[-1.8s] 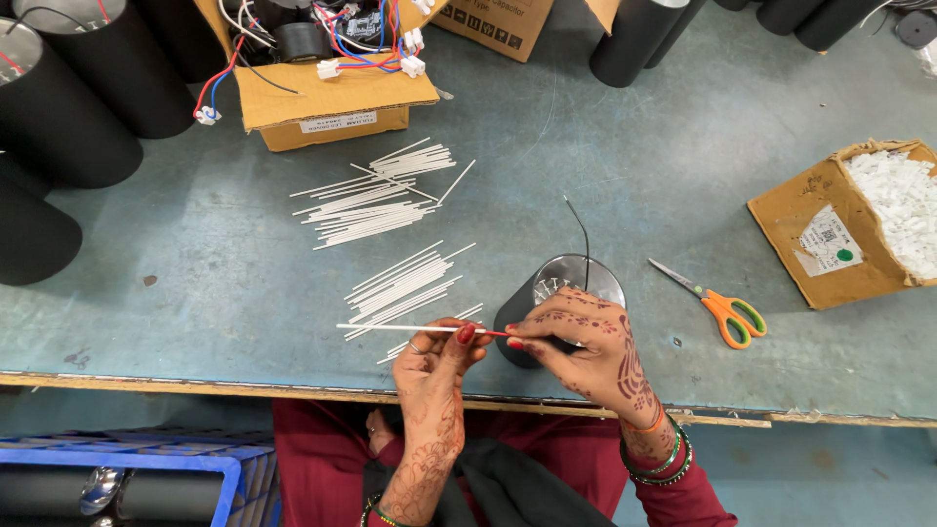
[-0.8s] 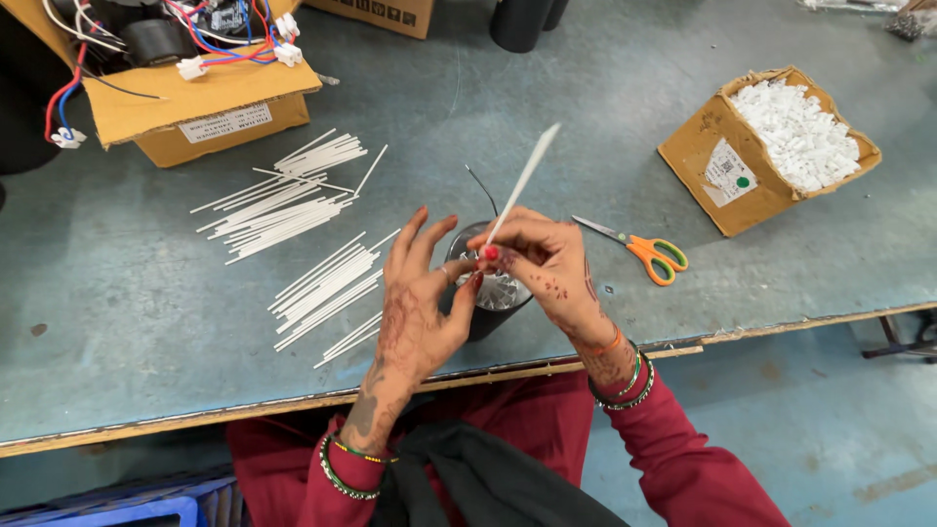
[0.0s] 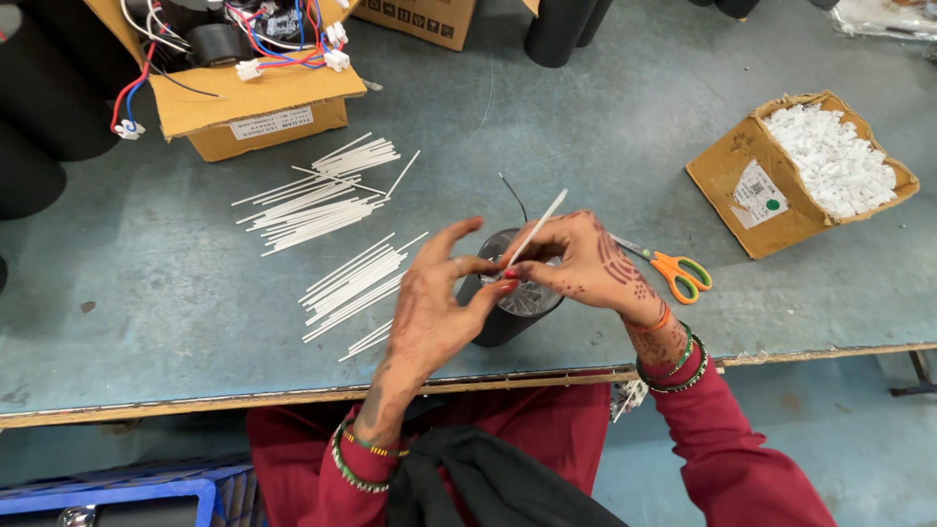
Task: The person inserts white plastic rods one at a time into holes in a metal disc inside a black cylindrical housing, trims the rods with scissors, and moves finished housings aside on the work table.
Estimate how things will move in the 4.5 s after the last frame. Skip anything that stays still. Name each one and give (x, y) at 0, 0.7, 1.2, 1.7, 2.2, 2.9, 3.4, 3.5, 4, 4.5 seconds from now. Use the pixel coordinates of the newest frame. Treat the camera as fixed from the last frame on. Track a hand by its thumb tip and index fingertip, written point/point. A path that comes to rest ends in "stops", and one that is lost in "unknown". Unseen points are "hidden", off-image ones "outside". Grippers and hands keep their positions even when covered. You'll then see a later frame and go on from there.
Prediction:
white plastic rod: (536, 228) (503, 287) hidden hidden hidden hidden hidden hidden hidden hidden
white plastic rod: hidden hidden hidden hidden hidden (387, 264) (389, 273) (389, 273) (393, 275) (438, 294)
left hand: (499, 287)/(493, 263) (385, 320)/(374, 304) (379, 344)/(377, 330) (372, 334)/(367, 321) (354, 290)/(350, 285) (375, 284)/(362, 262) (409, 281)/(376, 258) (409, 280)/(375, 259) (422, 286)/(381, 262) (460, 303)/(433, 293)
right hand: (520, 271)/(507, 260) (506, 289)/(498, 287) (556, 219)/(549, 190) (553, 252)/(548, 237) (527, 322)/(509, 307) (519, 301)/(509, 281) (490, 323)/(496, 312) (488, 323)/(495, 313) (491, 323)/(497, 311) (503, 307)/(504, 293)

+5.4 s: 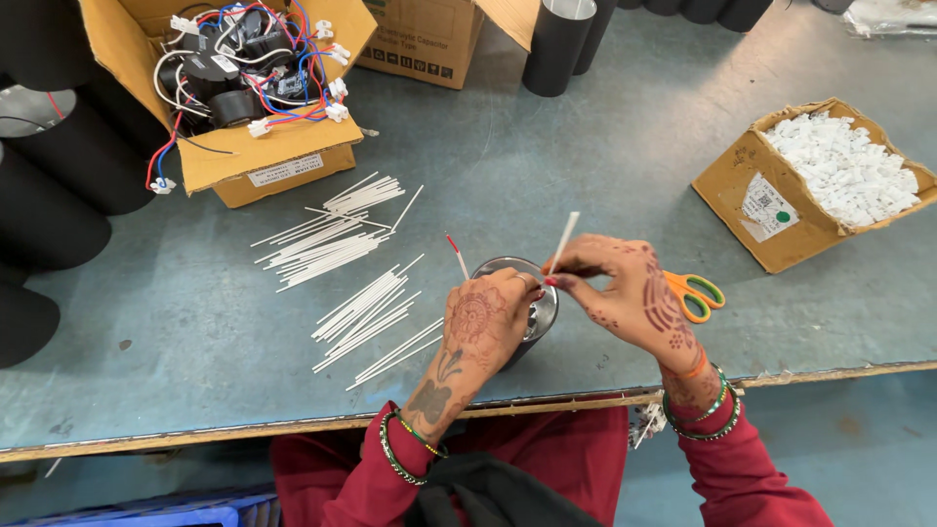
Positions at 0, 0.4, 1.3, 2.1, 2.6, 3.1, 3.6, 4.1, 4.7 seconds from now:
white plastic rod: (562, 246) (523, 249) (520, 260) (587, 227) (588, 226) (611, 248) (589, 250) (585, 252) (560, 266)
left hand: (531, 292)/(533, 287) (513, 293)/(525, 254) (518, 269)/(527, 240) (460, 348)/(462, 334) (471, 359)/(471, 343) (474, 360)/(472, 343) (474, 360)/(470, 343) (475, 362)/(472, 343) (462, 353)/(460, 334)
right hand: (555, 279)/(550, 266) (541, 300)/(538, 289) (564, 324)/(540, 312) (552, 298)/(547, 293) (548, 300)/(543, 297) (555, 304)/(555, 304) (548, 305)/(534, 299) (554, 307)/(536, 300) (550, 356)/(539, 337)

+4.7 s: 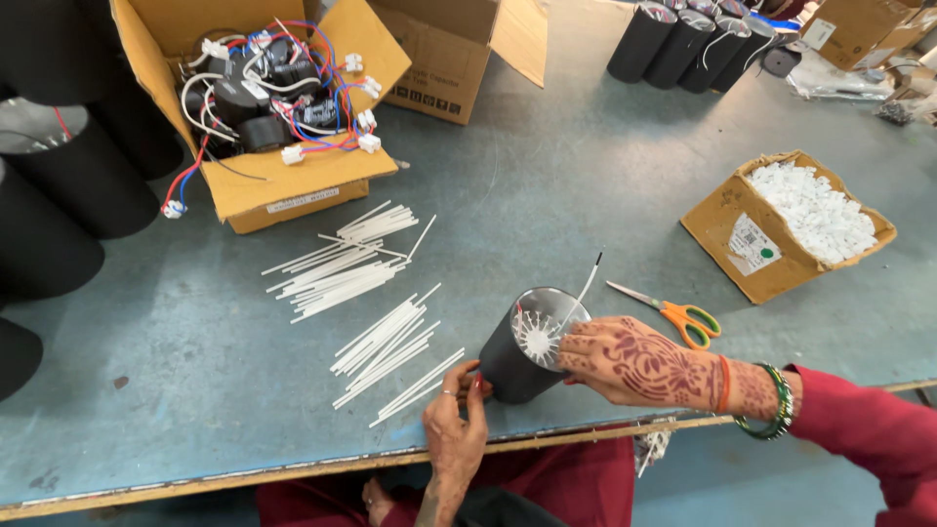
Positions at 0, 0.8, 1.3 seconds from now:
black cylindrical housing: (530, 346) (551, 179) (553, 177)
white plastic rod: (524, 321) (550, 122) (549, 123)
white plastic rod: (578, 297) (597, 144) (599, 147)
right hand: (572, 386)/(559, 368) (560, 194)/(560, 160) (529, 228)/(521, 190)

